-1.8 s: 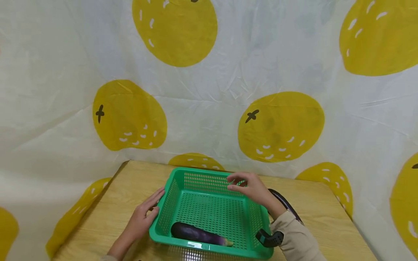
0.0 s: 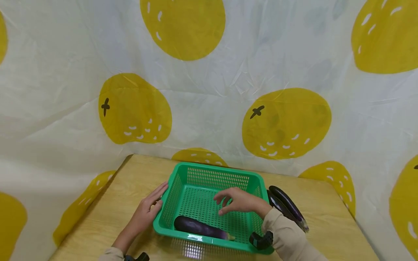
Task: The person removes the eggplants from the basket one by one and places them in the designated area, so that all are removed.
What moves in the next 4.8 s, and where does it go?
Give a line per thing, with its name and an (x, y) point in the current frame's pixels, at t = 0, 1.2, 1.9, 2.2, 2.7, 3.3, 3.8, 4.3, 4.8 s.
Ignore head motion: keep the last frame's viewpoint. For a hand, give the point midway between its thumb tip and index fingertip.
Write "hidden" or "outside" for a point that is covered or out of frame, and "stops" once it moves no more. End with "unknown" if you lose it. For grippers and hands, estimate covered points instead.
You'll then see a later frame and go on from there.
long purple eggplant: (201, 228) (201, 228) (201, 228) (201, 228) (201, 228) (199, 229) (199, 228) (200, 225) (207, 216)
right hand: (220, 209) (215, 223) (213, 227) (212, 228) (212, 232) (211, 235) (212, 235) (212, 231) (218, 223)

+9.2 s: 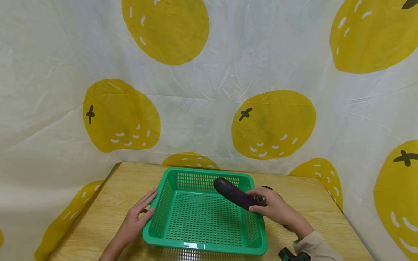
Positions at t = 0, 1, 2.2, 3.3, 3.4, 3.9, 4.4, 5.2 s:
long purple eggplant: (238, 197) (247, 194) (257, 196) (267, 201) (268, 202) (271, 204) (274, 206) (273, 214)
right hand: (251, 202) (260, 200) (269, 203) (280, 210) (281, 211) (284, 213) (287, 215) (285, 223)

